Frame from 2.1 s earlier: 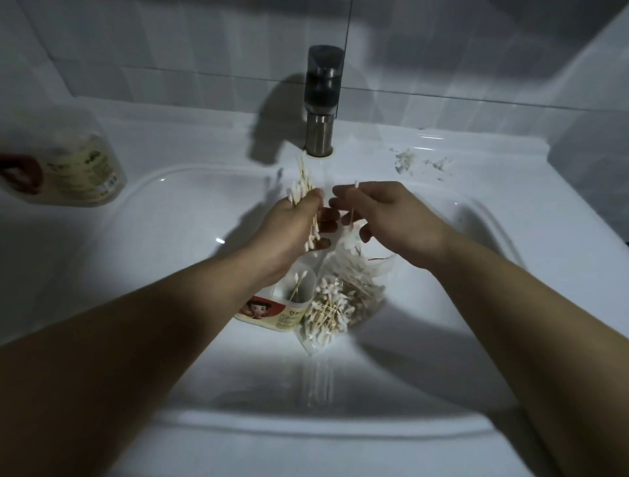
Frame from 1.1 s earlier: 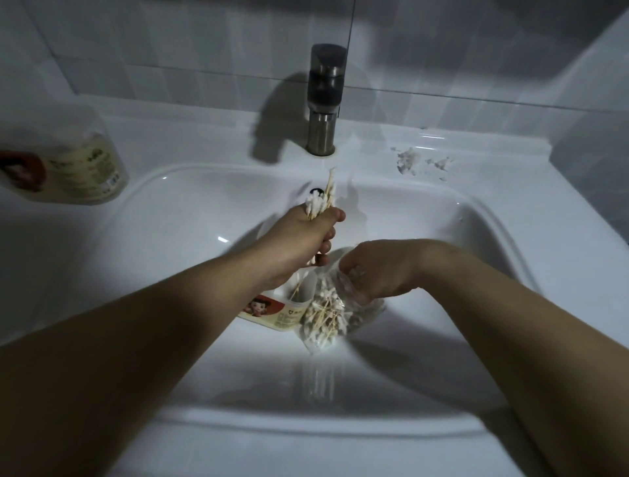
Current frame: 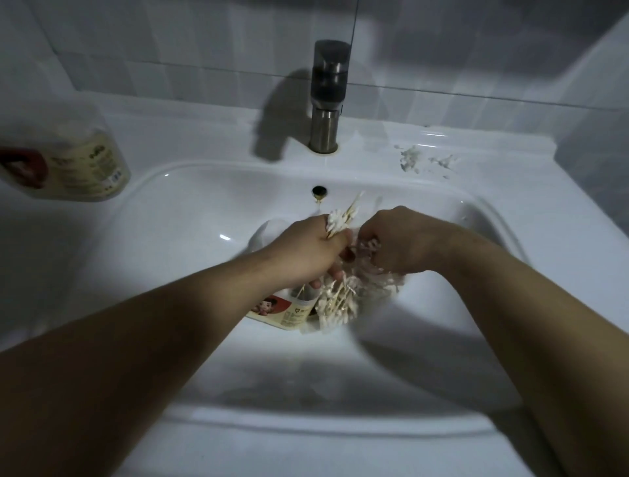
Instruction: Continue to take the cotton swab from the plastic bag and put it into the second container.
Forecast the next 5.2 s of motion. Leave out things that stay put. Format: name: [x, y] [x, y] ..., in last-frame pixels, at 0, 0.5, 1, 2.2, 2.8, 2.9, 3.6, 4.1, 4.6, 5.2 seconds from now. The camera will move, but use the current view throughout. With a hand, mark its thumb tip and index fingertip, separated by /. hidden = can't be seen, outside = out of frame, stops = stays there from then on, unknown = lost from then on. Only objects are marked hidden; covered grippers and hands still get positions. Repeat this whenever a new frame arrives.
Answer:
large bundle of cotton swabs: [336, 226] [331, 222] [331, 212] [330, 219] [323, 213] [318, 206] [337, 237] [326, 214] [321, 210] [333, 217]
small bunch of cotton swabs: [370, 246] [370, 234] [371, 237] [360, 221] [372, 204] [370, 207] [377, 225] [370, 221] [358, 220] [353, 227]
left hand: [351, 227]/[353, 237] [346, 221]/[348, 236] [350, 207]/[357, 216] [354, 239]/[359, 226] [338, 218]/[344, 215] [332, 208]/[340, 203] [341, 270]/[337, 256] [342, 219]/[341, 223] [356, 227]/[363, 223] [351, 231]/[359, 227]
right hand: [368, 255]/[368, 258] [361, 243]/[358, 240] [360, 245]/[356, 239] [349, 221]/[351, 221] [376, 199]/[379, 198] [375, 202]/[377, 202] [372, 230]/[368, 228] [369, 224]/[369, 223] [352, 217]/[356, 216] [360, 214]/[364, 218]

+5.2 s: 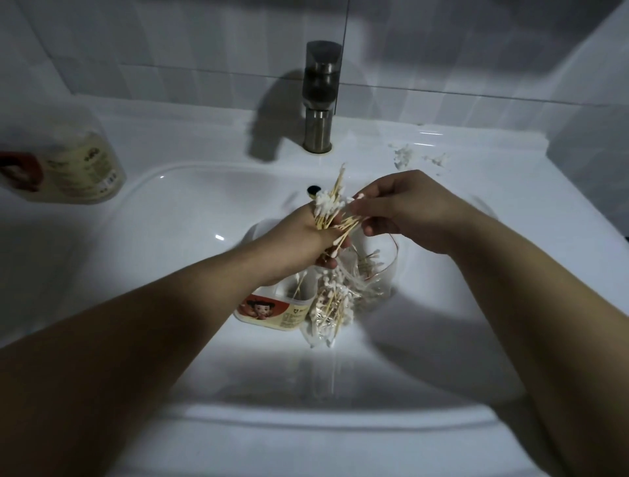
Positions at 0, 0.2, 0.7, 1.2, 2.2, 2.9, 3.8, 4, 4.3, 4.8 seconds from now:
large bundle of cotton swabs: [326, 216] [322, 220] [329, 226] [327, 228] [313, 210] [315, 210] [318, 211] stops
small bunch of cotton swabs: [347, 225] [336, 239] [349, 203] [356, 202] [360, 208] [362, 200] [360, 205] hidden hidden hidden
left hand: [345, 230]/[352, 225] [345, 227]/[355, 227] [350, 234]/[342, 244] [348, 234]/[342, 245] [333, 205]/[341, 212] [338, 206]/[347, 213] [340, 210]/[340, 226] [350, 220]/[346, 222] [342, 228]/[342, 225] [341, 218]/[342, 226]
right hand: [354, 212]/[358, 217] [351, 220]/[352, 219] [357, 205]/[360, 214] [352, 201]/[347, 202] [367, 207]/[364, 202] [356, 205]/[352, 213] [356, 209]/[354, 210] [351, 205]/[344, 219] [342, 208]/[338, 226] [349, 186]/[339, 208]

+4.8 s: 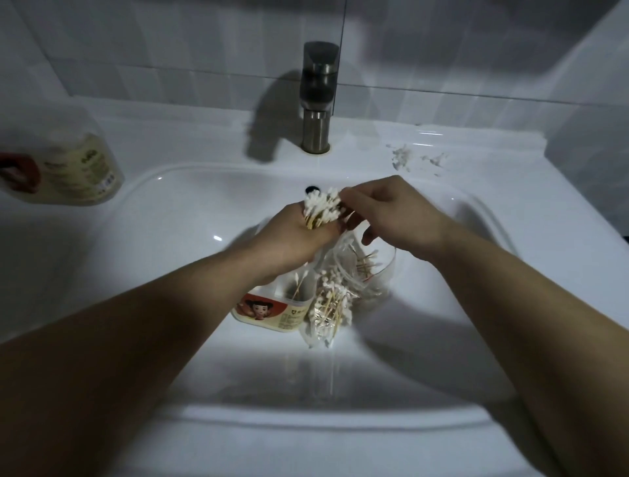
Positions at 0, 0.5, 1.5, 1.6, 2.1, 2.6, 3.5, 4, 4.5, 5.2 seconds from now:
large bundle of cotton swabs: [319, 214] [315, 217] [313, 222] [313, 225] [312, 220] [311, 222] [294, 203] [295, 206] [303, 210] [320, 220]
clear plastic bag of cotton swabs: [343, 291] [343, 291] [343, 291] [343, 291] [343, 291] [343, 291] [343, 291] [336, 302] [335, 303] [339, 293]
left hand: [340, 219]/[340, 227] [338, 218]/[341, 229] [337, 223]/[347, 219] [335, 224]/[347, 221] [339, 221]/[348, 221] [336, 218]/[338, 223] [316, 195]/[316, 199] [318, 197]/[316, 202] [325, 206]/[323, 210] [343, 230]/[339, 236]
right hand: [347, 187]/[337, 209] [336, 195]/[337, 211] [307, 263]/[306, 174] [302, 273]/[305, 178] [301, 249]/[302, 181] [315, 264]/[312, 179] [333, 258]/[326, 244] [355, 272]/[360, 275] [348, 267]/[347, 276] [368, 246]/[357, 252]

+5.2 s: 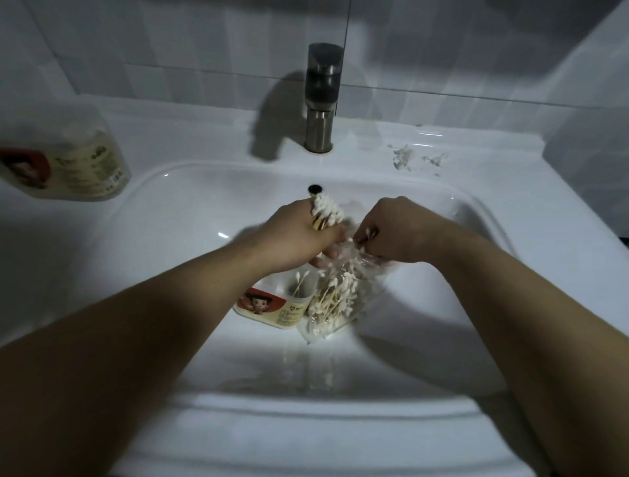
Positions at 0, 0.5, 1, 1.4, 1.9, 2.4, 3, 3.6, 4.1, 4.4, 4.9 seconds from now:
large bundle of cotton swabs: [323, 217] [320, 212] [326, 213] [323, 214] [324, 226] [321, 230] [311, 218] [311, 211] [296, 202] [290, 201] [302, 207]
small bunch of cotton swabs: [369, 236] [369, 229] [366, 212] [355, 214] [373, 202] [372, 205] [385, 197] [384, 196] [379, 193] [368, 202] [369, 205]
left hand: [345, 227]/[342, 234] [338, 217]/[332, 226] [351, 216]/[351, 219] [352, 219]/[355, 224] [348, 229]/[348, 235] [346, 229]/[345, 237] [348, 216]/[332, 231] [344, 205]/[334, 218] [313, 181]/[322, 192] [305, 177]/[311, 194] [329, 189]/[325, 205]
right hand: [369, 244]/[359, 250] [354, 233]/[365, 244] [362, 220]/[360, 222] [354, 218]/[352, 220] [354, 215]/[348, 210] [355, 218]/[346, 210] [364, 213]/[360, 205] [349, 212]/[345, 204] [342, 198]/[338, 191] [338, 211]/[333, 213] [339, 228]/[336, 198]

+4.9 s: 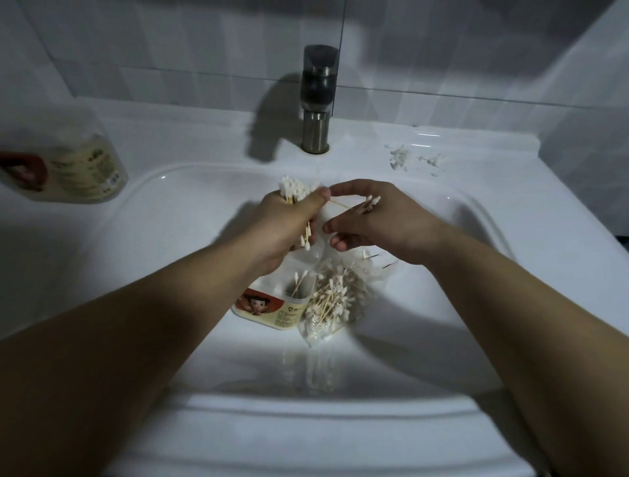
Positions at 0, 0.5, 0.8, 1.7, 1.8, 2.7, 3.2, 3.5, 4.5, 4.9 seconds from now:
large bundle of cotton swabs: [299, 208] [287, 197] [307, 209] [305, 211] [313, 217] [293, 213] [297, 215] [299, 217] [315, 239] [310, 227]
clear plastic bag of cotton swabs: [341, 289] [341, 289] [341, 289] [341, 289] [341, 289] [341, 289] [336, 284] [338, 275] [342, 292] [345, 281]
small bunch of cotton swabs: [366, 206] [357, 202] [349, 199] hidden hidden hidden hidden hidden hidden hidden
left hand: [325, 190]/[322, 206] [305, 174]/[309, 192] [345, 205]/[339, 212] [334, 202]/[334, 207] [338, 215]/[342, 214] [317, 205]/[317, 206] [320, 201]/[318, 210] [324, 206]/[323, 215] [343, 234]/[345, 241] [335, 228]/[332, 234]
right hand: [336, 228]/[333, 198] [338, 226]/[335, 210] [330, 230]/[342, 168] [312, 266]/[326, 158] [309, 265]/[316, 169] [336, 261]/[339, 255] [359, 315]/[354, 320] [357, 315]/[341, 312] [339, 251]/[346, 254] [382, 248]/[365, 251]

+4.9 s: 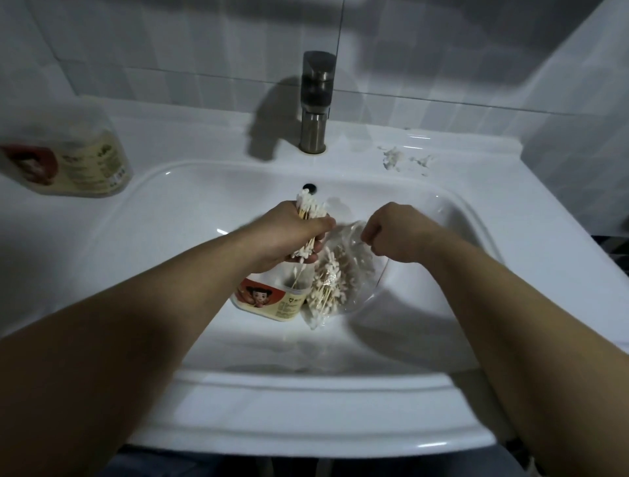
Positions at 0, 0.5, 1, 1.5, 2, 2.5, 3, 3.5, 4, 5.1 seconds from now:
large bundle of cotton swabs: [309, 222] [310, 222] [312, 223] [313, 224] [324, 215] [326, 232] [322, 230] [317, 205] [312, 210] [306, 209]
clear plastic bag of cotton swabs: [341, 274] [339, 280] [335, 288] [339, 284] [337, 285] [339, 286] [340, 281] stops
small bunch of cotton swabs: hidden hidden hidden hidden [357, 240] [365, 238] [362, 220] [368, 201] [361, 195] [361, 202]
left hand: [332, 223]/[330, 229] [332, 223]/[329, 230] [335, 225]/[333, 229] [334, 225]/[334, 230] [340, 224]/[340, 226] [337, 247]/[325, 242] [333, 244]/[322, 244] [341, 204]/[337, 215] [336, 209]/[338, 207] [338, 201]/[329, 221]
right hand: [376, 243]/[360, 246] [357, 246]/[352, 258] [354, 265]/[351, 273] [365, 259]/[358, 263] [352, 245]/[344, 252] [360, 242]/[352, 239] [361, 223]/[357, 221] [368, 202]/[361, 202] [368, 189]/[366, 187] [368, 199]/[365, 198]

